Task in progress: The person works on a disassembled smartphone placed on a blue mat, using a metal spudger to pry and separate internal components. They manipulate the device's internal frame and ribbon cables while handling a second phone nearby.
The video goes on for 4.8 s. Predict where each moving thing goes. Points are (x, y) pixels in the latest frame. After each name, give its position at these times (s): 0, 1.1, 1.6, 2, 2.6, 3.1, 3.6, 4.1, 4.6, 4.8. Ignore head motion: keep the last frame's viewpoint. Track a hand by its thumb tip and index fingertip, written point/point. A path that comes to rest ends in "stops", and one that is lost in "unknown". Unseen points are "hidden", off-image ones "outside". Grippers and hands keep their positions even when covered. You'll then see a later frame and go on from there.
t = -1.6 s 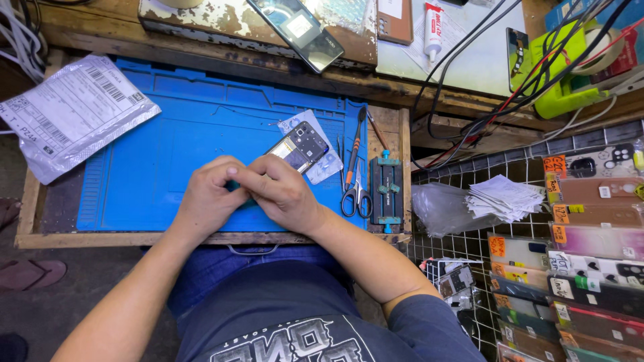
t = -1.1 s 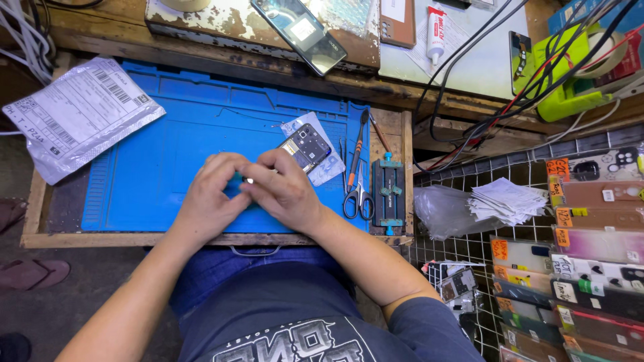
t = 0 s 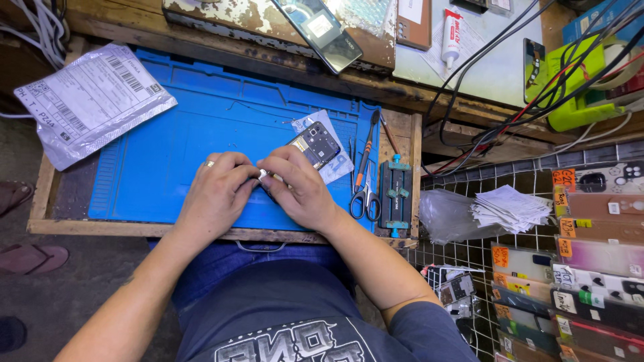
thin metal spudger tool: (279, 180) (278, 171) (283, 167) (294, 163) (309, 165) (309, 166) (301, 177) (295, 182) (292, 185) (300, 180)
left hand: (254, 183)/(257, 172) (258, 188)/(257, 178) (266, 187)/(261, 177) (243, 165)/(247, 150) (279, 193)/(275, 190) (278, 189)/(274, 189) (281, 207)/(270, 176) (278, 204)/(269, 180) (280, 204)/(271, 180) (280, 203)/(273, 185)
right hand: (268, 179)/(260, 158) (279, 171)/(272, 148) (285, 169)/(281, 145) (295, 167)/(295, 139) (313, 166)/(322, 139) (315, 167)/(323, 140) (298, 181)/(304, 158) (292, 186)/(294, 167) (294, 187)/(291, 168) (299, 185)/(301, 163)

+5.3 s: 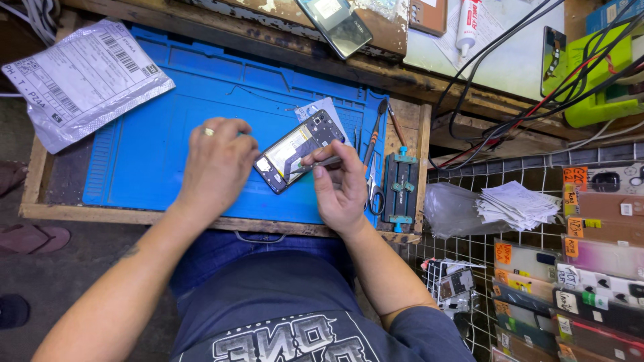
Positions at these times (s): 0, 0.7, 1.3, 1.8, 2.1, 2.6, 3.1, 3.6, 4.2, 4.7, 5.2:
thin metal spudger tool: (320, 165) (295, 176) (295, 176) (293, 176) (293, 178) (291, 180) (288, 183) (280, 181) (284, 183) (303, 178) (313, 175)
left hand: (255, 155)/(255, 148) (267, 180)/(263, 155) (264, 178)/(263, 152) (268, 187)/(264, 179) (265, 181)/(260, 179) (268, 183)/(263, 172) (265, 173)/(262, 168) (269, 179)/(265, 166) (268, 178)/(264, 168) (269, 183)/(268, 173) (278, 188)/(274, 184)
right hand: (313, 173)/(332, 144) (293, 182)/(296, 160) (292, 182)/(294, 159) (291, 182)/(293, 161) (291, 183)/(293, 161) (288, 187)/(290, 165) (287, 188)/(286, 170) (284, 191)/(280, 177) (288, 189)/(284, 170) (305, 181)/(315, 158) (312, 181)/(328, 156)

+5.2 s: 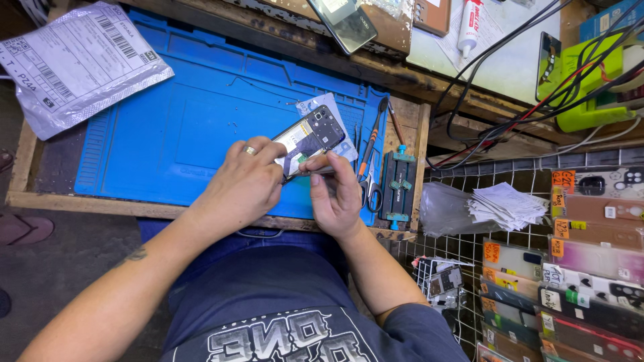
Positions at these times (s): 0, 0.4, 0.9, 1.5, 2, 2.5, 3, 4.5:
disassembled smartphone: (300, 145) (299, 146) (296, 146) (299, 146) (291, 167) stops
thin metal spudger tool: (315, 172) (329, 167) (353, 124) (350, 102) (341, 129) (337, 136) (336, 138) (344, 135)
left hand: (277, 183)/(274, 180) (273, 184)/(273, 176) (241, 149)/(235, 147) (295, 181)/(286, 131) (279, 190)/(290, 145) (279, 191)/(289, 145) (279, 190)/(289, 147) (302, 140)/(301, 130)
right hand: (313, 177)/(331, 152) (324, 174)/(347, 150) (347, 133)/(368, 103) (342, 110)/(364, 78) (336, 136)/(353, 106) (329, 141)/(341, 116) (330, 139)/(333, 124) (339, 142)/(350, 111)

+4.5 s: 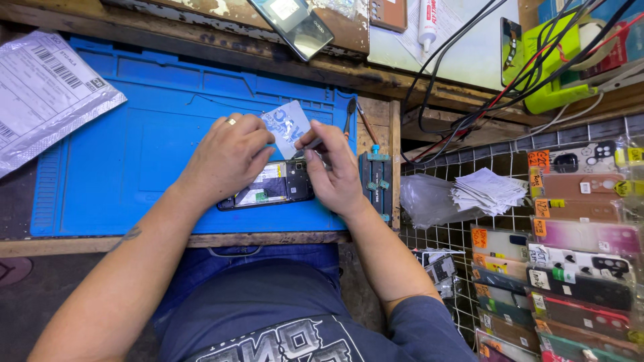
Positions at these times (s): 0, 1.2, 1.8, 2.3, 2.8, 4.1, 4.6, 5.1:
thin metal spudger tool: (311, 146) (316, 150) (312, 149) (312, 148) (308, 151) (336, 148) (332, 149) (324, 149)
left hand: (271, 155)/(269, 145) (250, 145)/(249, 139) (258, 150)/(255, 141) (272, 161)/(268, 156) (284, 157)/(280, 157) (257, 156)/(253, 151) (236, 150)/(235, 148) (238, 150)/(235, 143)
right hand: (308, 152)/(313, 122) (309, 153)/(318, 133) (308, 151)/(309, 131) (306, 151)/(308, 131) (306, 154)/(306, 132) (333, 152)/(350, 125) (329, 152)/(338, 127) (317, 153)/(323, 135)

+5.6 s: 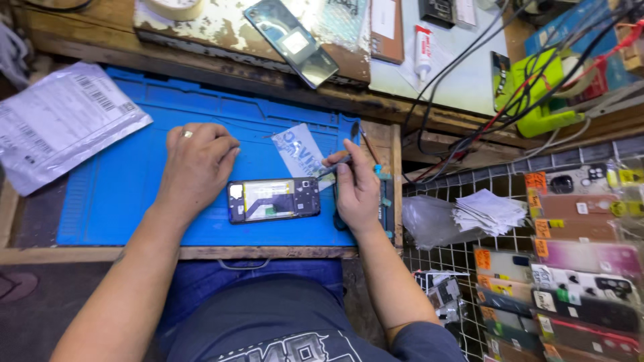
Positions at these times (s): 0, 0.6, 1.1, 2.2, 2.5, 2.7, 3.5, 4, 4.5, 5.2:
thin metal spudger tool: (336, 165) (334, 171) (329, 169) (335, 153) (337, 154) (334, 157) (320, 161) (342, 157) (366, 180) (330, 192)
left hand: (238, 155)/(236, 150) (244, 167)/(240, 156) (246, 169)/(241, 166) (239, 164)/(232, 162) (239, 164)/(234, 164) (238, 165)/(232, 163) (241, 174)/(234, 163) (294, 179)/(293, 165) (293, 178)/(289, 176) (260, 172)/(258, 172)
right hand: (337, 166)/(343, 145) (333, 168)/(338, 149) (332, 174)/(334, 150) (335, 154)/(341, 133) (336, 154)/(342, 135) (332, 154)/(339, 137) (314, 160)/(325, 138) (344, 163)/(364, 137) (364, 183)/(387, 159) (327, 197)/(336, 175)

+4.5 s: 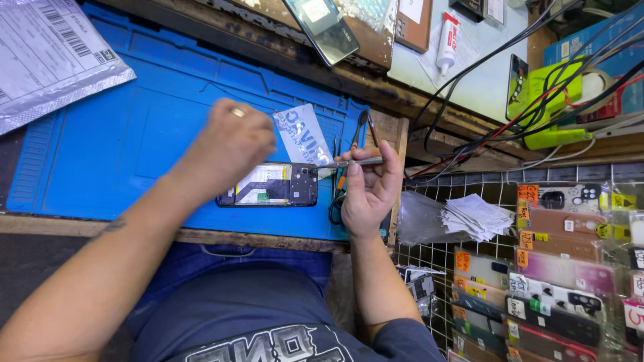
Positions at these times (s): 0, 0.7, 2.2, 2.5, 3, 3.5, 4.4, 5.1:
thin metal spudger tool: (355, 163) (313, 172) (307, 179) (318, 178) (313, 178) (311, 179) (309, 180) (307, 184)
left hand: (272, 151)/(267, 148) (233, 139)/(231, 138) (238, 135)/(235, 131) (256, 154)/(254, 148) (274, 177)/(270, 172) (280, 187)/(278, 178) (281, 190)/(280, 180) (280, 184)/(279, 174)
right hand: (353, 166)/(382, 142) (309, 178)/(321, 154) (310, 184)/(313, 161) (320, 183)/(329, 158) (315, 184)/(320, 159) (314, 184)/(320, 159) (307, 185)/(312, 164) (307, 188)/(315, 164)

